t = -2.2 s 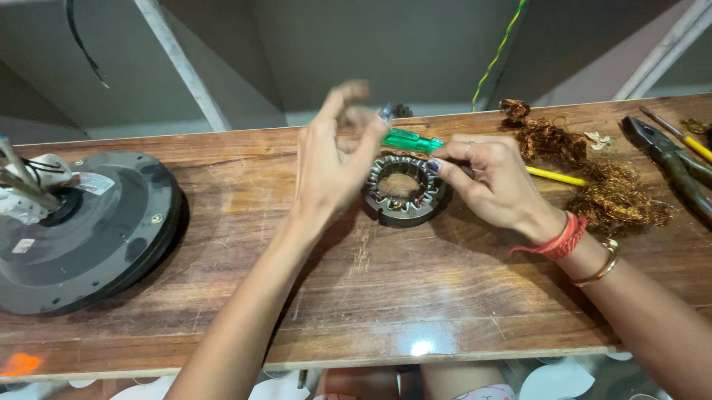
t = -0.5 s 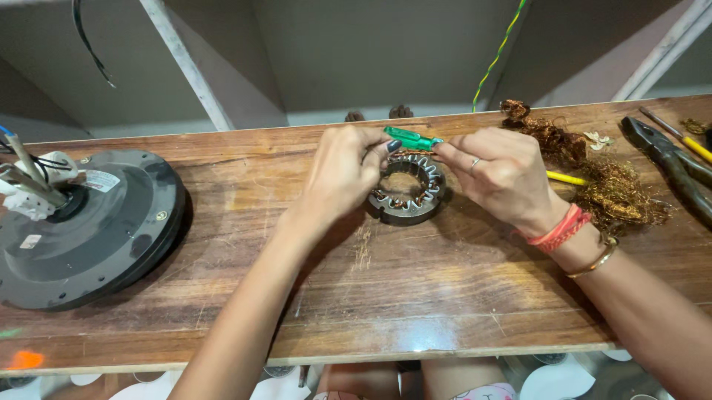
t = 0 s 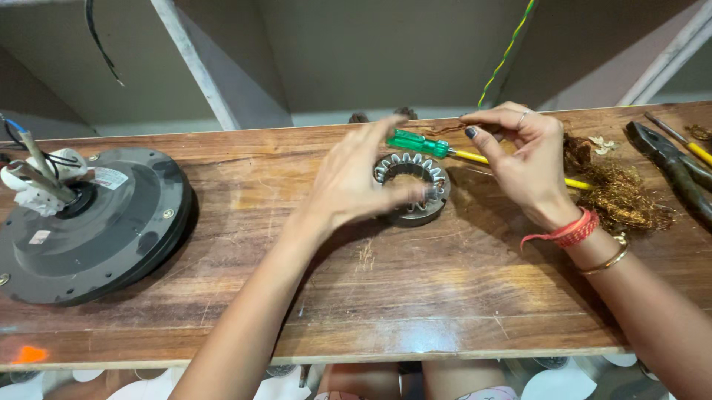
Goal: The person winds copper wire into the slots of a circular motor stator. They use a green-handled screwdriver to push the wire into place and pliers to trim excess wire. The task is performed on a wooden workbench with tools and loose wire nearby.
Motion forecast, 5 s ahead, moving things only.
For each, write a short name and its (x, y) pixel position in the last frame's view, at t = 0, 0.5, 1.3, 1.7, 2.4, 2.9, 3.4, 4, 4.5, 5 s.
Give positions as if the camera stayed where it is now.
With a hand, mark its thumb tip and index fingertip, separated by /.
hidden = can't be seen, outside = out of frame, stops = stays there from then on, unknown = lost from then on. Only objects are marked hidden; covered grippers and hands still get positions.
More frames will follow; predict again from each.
thin twisted copper wire strand: (447, 130) (445, 161) (430, 142) (422, 151) (435, 142) (446, 159) (435, 161) (432, 172) (436, 177) (437, 176)
left hand: (425, 199)/(395, 119) (409, 234)/(411, 131) (400, 151)/(404, 139) (385, 151)/(398, 149) (407, 146)/(412, 143) (406, 154)/(406, 148) (416, 180)/(419, 161) (418, 190)/(427, 178) stops
right hand: (472, 131)/(464, 119) (466, 150)/(457, 145) (457, 143)/(444, 131) (458, 155)/(446, 143) (455, 149)/(444, 124) (452, 147)/(451, 148) (439, 167)/(439, 158) (451, 180)/(430, 169) (445, 188)/(427, 170) (449, 170)/(435, 168)

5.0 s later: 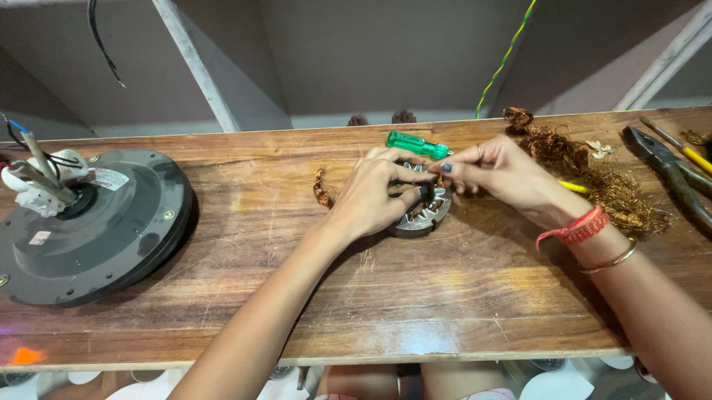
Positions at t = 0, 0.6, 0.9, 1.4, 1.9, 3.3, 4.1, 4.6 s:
left hand: (418, 196)/(432, 179) (415, 196)/(432, 176) (414, 198)/(431, 177) (424, 196)/(428, 174) (424, 194)/(428, 175) (429, 235)/(429, 163) (431, 238)/(432, 173) (430, 238)/(437, 176)
right hand: (450, 172)/(436, 171) (447, 178)/(440, 167) (447, 186)/(439, 175) (448, 187)/(436, 177) (448, 188)/(437, 181) (447, 184)/(432, 164) (449, 177)/(432, 165) (451, 189)/(434, 166)

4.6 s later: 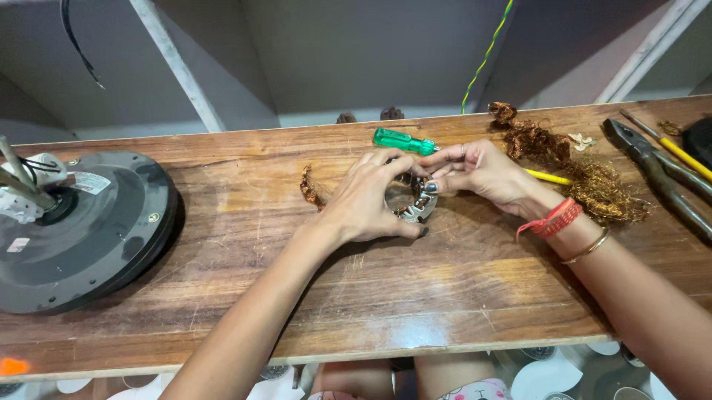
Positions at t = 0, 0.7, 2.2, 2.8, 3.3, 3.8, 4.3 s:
thin twisted copper wire strand: (423, 180) (423, 161) (438, 153) hidden hidden hidden hidden
crinkled copper wire bundle: (308, 188) (308, 188) (301, 207) (393, 157) (402, 147) (400, 144) (403, 157)
left hand: (418, 235)/(423, 173) (391, 241)/(382, 117) (309, 211)/(319, 196) (401, 161)/(391, 143) (397, 167)/(399, 145) (402, 166)/(402, 144) (397, 159)/(403, 141)
right hand: (438, 184)/(420, 162) (436, 151)/(419, 164) (451, 131)/(443, 155) (415, 178)/(406, 167) (422, 171)/(416, 164) (425, 162)/(416, 161) (415, 182)/(406, 172)

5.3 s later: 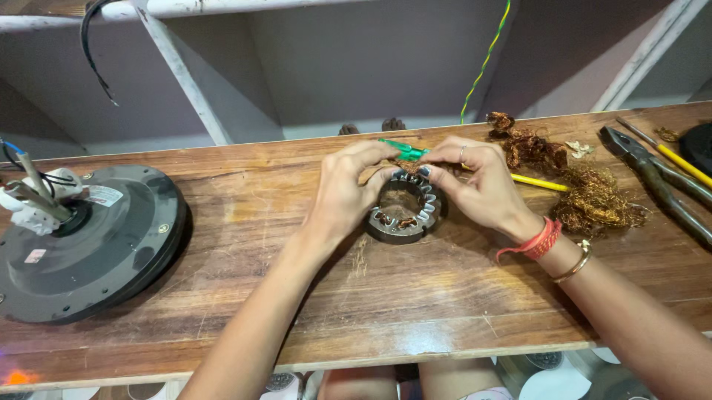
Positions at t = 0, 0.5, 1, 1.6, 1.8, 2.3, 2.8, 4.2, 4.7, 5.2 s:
left hand: (398, 171)/(403, 147) (384, 170)/(388, 170) (401, 174)/(400, 158) (397, 169)/(397, 169) (401, 169)/(400, 166) (404, 179)/(401, 161) (408, 189)/(399, 167) (400, 176)/(398, 163) (409, 170)/(392, 170) (401, 164)/(401, 149)
right hand: (429, 171)/(422, 161) (426, 171)/(420, 161) (422, 179)/(416, 165) (422, 170)/(415, 159) (422, 169)/(416, 157) (422, 177)/(415, 163) (418, 187)/(417, 169) (421, 176)/(415, 162) (418, 169)/(424, 156) (426, 172)/(419, 155)

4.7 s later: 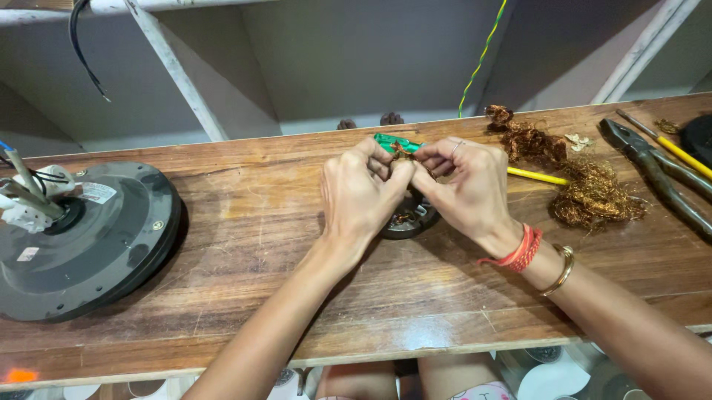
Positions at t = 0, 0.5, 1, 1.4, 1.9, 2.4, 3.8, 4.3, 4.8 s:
crinkled copper wire bundle: (402, 154) (404, 163) (411, 164) (424, 163) (413, 179) (410, 163) (421, 146) stops
left hand: (406, 164)/(388, 165) (397, 158)/(397, 143) (403, 166)/(408, 152) (400, 159)/(407, 144) (409, 167)/(404, 168) (399, 164)/(398, 150) (401, 129)/(411, 120) (403, 136)/(406, 125) (424, 153)/(417, 137)
right hand: (415, 164)/(420, 151) (423, 167)/(415, 149) (421, 159)/(423, 147) (431, 146)/(421, 142) (416, 167)/(405, 155) (422, 161)/(413, 150) (429, 127)/(421, 123) (439, 123)/(431, 119) (432, 129)/(425, 125)

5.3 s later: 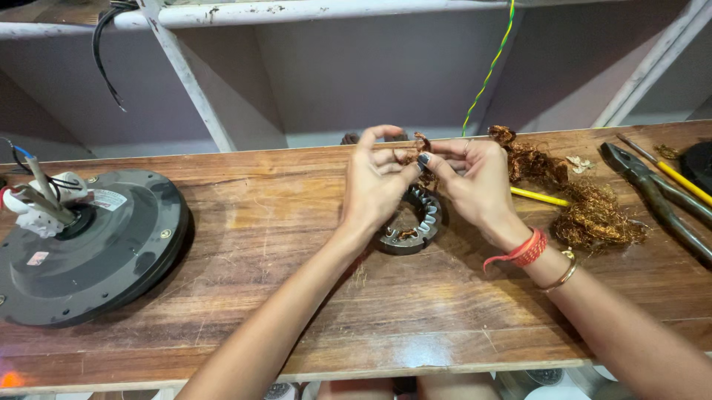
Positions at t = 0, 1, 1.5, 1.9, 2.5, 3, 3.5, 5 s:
crinkled copper wire bundle: (424, 158) (413, 159) (418, 162) (425, 162) (433, 170) (417, 163) (404, 157) (394, 168)
left hand: (413, 169)/(401, 139) (411, 166)/(412, 145) (403, 162)/(406, 140) (411, 166)/(410, 144) (420, 160)/(425, 155) (397, 147)/(401, 144) (351, 122)/(357, 117) (376, 149)/(379, 144)
right hand: (429, 158)/(424, 144) (422, 176)/(420, 151) (423, 167)/(417, 146) (434, 157)/(428, 148) (436, 151)/(429, 150) (435, 154)/(432, 161) (439, 156)/(436, 166) (481, 184)/(499, 177)

